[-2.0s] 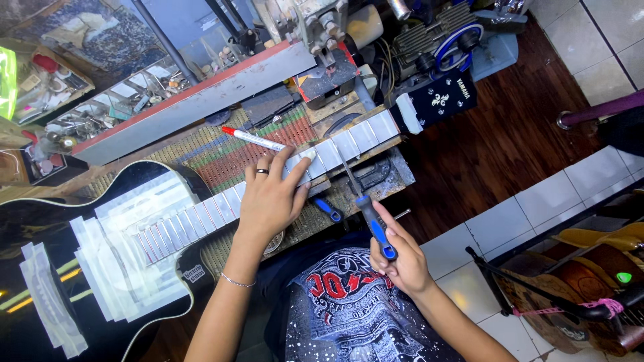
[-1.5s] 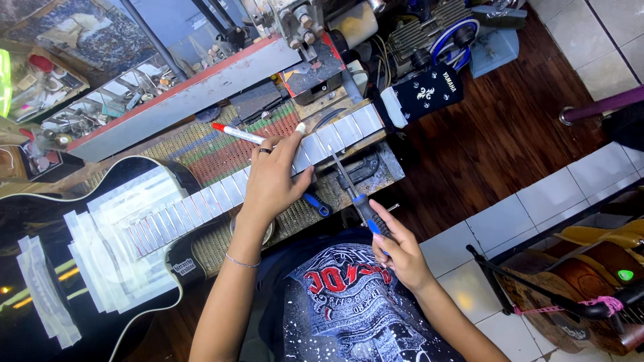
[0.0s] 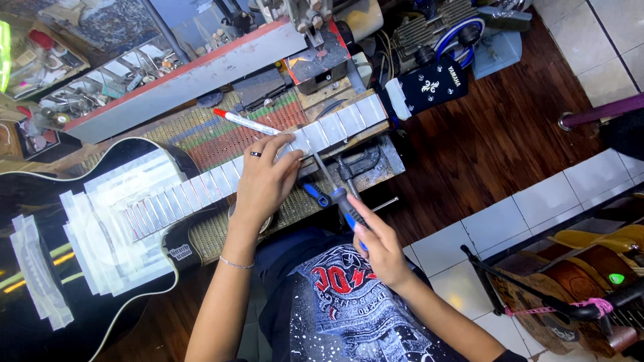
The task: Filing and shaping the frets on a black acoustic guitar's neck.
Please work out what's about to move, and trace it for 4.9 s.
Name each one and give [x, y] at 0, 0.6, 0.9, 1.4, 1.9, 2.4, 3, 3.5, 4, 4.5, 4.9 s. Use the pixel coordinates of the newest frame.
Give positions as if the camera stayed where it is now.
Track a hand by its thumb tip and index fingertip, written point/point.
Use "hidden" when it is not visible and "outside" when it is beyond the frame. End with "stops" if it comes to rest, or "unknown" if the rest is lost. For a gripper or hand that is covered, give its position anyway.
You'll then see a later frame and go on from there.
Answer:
fret file with blue and grey handle: [339, 195] [361, 193] [349, 200] [336, 192] [329, 176] [330, 196] [327, 190] [332, 191] [340, 194] [335, 194] [330, 194]
left hand: [297, 166]/[300, 156] [311, 161]/[297, 126] [306, 162]/[286, 129] [303, 159]/[286, 129] [304, 162]/[287, 130] [302, 161]/[282, 128] [304, 159]/[283, 127] [302, 162]/[282, 132] [307, 161]/[287, 133] stops
right hand: [361, 230]/[352, 199] [379, 228]/[372, 198] [373, 229]/[358, 200] [357, 221]/[348, 192] [353, 209]/[343, 181] [339, 233]/[335, 200] [335, 226]/[326, 198] [339, 233]/[334, 199] [351, 226]/[340, 201] unknown

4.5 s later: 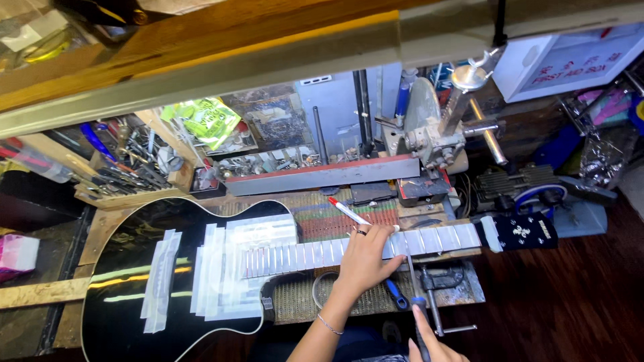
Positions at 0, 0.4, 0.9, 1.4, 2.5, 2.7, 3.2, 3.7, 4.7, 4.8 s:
fret file with blue and grey handle: [420, 297] [416, 295] [414, 283] [418, 299] [418, 303] [414, 288] [415, 283] [427, 319] [468, 312] [467, 309]

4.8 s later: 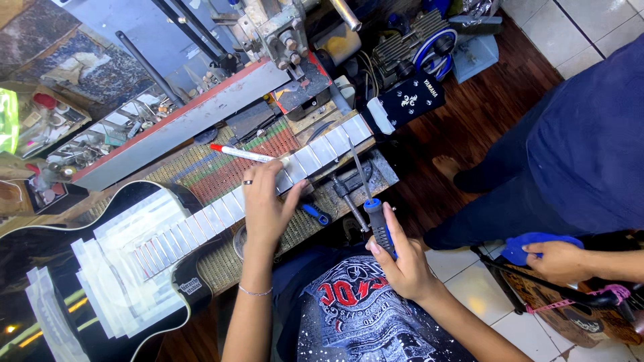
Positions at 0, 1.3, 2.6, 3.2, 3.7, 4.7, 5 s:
fret file with blue and grey handle: [372, 204] [325, 228] [368, 196] [354, 205] [353, 214] [343, 202] [350, 210]
left hand: [306, 184]/[287, 167] [256, 199]/[259, 182] [305, 183]/[299, 163] [294, 186]/[310, 168] [290, 186]/[311, 170] [292, 184]/[311, 166] [292, 185]/[308, 166]
right hand: [375, 247]/[385, 207] [354, 255]/[346, 225] [380, 233]/[380, 199] [376, 231]/[366, 203] [371, 246]/[362, 217] [361, 232]/[353, 204] [368, 238]/[359, 210]

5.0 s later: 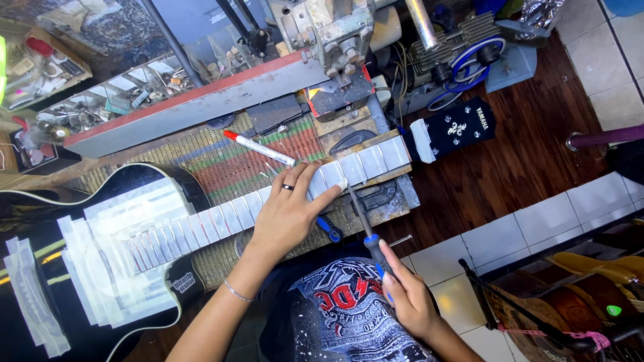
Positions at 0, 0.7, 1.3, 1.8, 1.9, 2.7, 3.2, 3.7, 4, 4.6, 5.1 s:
fret file with blue and grey handle: [370, 239] [366, 230] [367, 228] [361, 211] [363, 219] [362, 216] [362, 211] [368, 216] [368, 235] [368, 233] [370, 240]
left hand: [314, 203]/[335, 187] [315, 204]/[334, 186] [317, 205]/[335, 185] [320, 199]/[333, 184] [321, 198]/[333, 183] [315, 205]/[335, 188] [324, 196]/[332, 184] [325, 195]/[330, 179] [324, 199]/[334, 186] stops
right hand: [385, 275]/[380, 241] [381, 267]/[376, 233] [382, 267]/[376, 234] [375, 255]/[371, 221] [379, 257]/[374, 223] [385, 253]/[375, 223] [386, 246]/[376, 213] [385, 251]/[378, 218] [377, 276]/[378, 247] [375, 270]/[377, 241] [380, 279]/[380, 248]

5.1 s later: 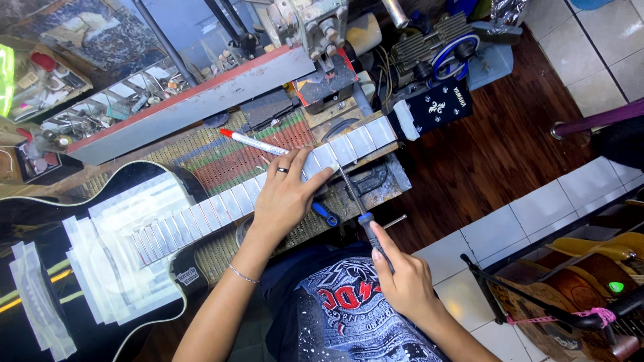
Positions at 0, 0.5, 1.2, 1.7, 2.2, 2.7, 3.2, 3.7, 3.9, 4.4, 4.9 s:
fret file with blue and grey handle: [364, 217] [354, 194] [353, 199] [354, 200] [359, 208] [361, 210] [353, 190] [366, 218] [360, 200] [362, 207] [360, 196]
right hand: [376, 253]/[374, 223] [366, 235]/[364, 205] [366, 239]/[364, 208] [366, 241]/[364, 210] [367, 245]/[365, 212] [369, 246]/[368, 214] [366, 230]/[364, 197] [383, 251]/[376, 222] [383, 230]/[372, 203] [383, 237]/[374, 209] [387, 225]/[373, 199]

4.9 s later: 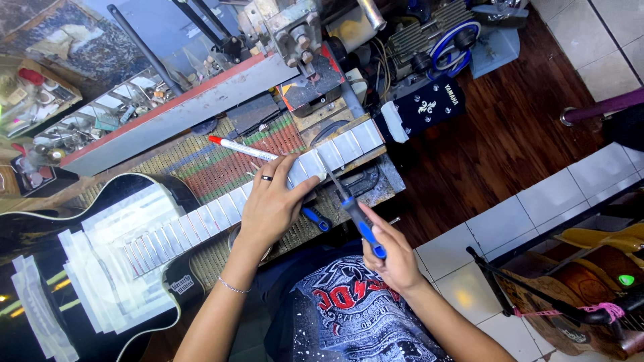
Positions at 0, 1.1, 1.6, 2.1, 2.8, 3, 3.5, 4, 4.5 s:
fret file with blue and grey handle: [348, 202] [350, 210] [354, 211] [353, 210] [346, 205] [353, 205] [342, 208] [348, 217] [341, 204]
right hand: [376, 231]/[362, 204] [373, 241]/[363, 212] [375, 242]/[365, 214] [377, 242]/[366, 213] [367, 243]/[360, 212] [373, 239]/[365, 209] [354, 249]/[351, 217] [358, 255]/[356, 221] [354, 245]/[352, 212]

